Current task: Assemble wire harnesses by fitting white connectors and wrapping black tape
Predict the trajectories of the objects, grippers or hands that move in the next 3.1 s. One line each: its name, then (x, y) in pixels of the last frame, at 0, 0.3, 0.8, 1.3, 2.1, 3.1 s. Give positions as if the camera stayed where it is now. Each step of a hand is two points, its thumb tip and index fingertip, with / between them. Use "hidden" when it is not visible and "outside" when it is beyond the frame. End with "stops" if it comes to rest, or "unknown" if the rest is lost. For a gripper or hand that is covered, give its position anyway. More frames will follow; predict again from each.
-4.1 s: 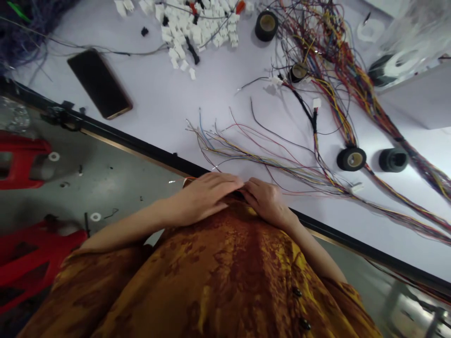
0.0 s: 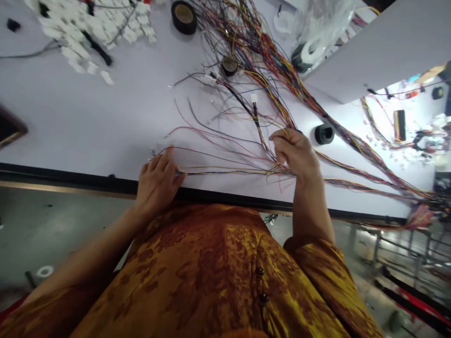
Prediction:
multicolored wire harness with black-taped branch: (262, 169) (252, 168) (264, 168) (251, 171) (259, 161) (253, 155)
left hand: (184, 174)/(181, 172) (183, 172)/(177, 176) (181, 176)/(176, 179) (184, 178)/(184, 161) unknown
right hand: (278, 135)/(278, 138) (244, 158)/(243, 160) (308, 124)/(316, 140) (256, 147)/(248, 150) (240, 157)/(236, 172) (261, 113)/(260, 118)

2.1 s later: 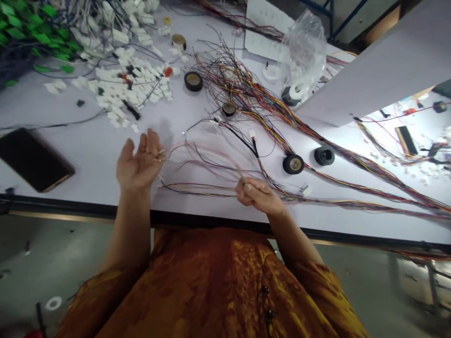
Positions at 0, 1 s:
multicolored wire harness with black-taped branch: (255, 191) (254, 181)
right hand: (238, 188)/(236, 200) (258, 144)/(257, 148)

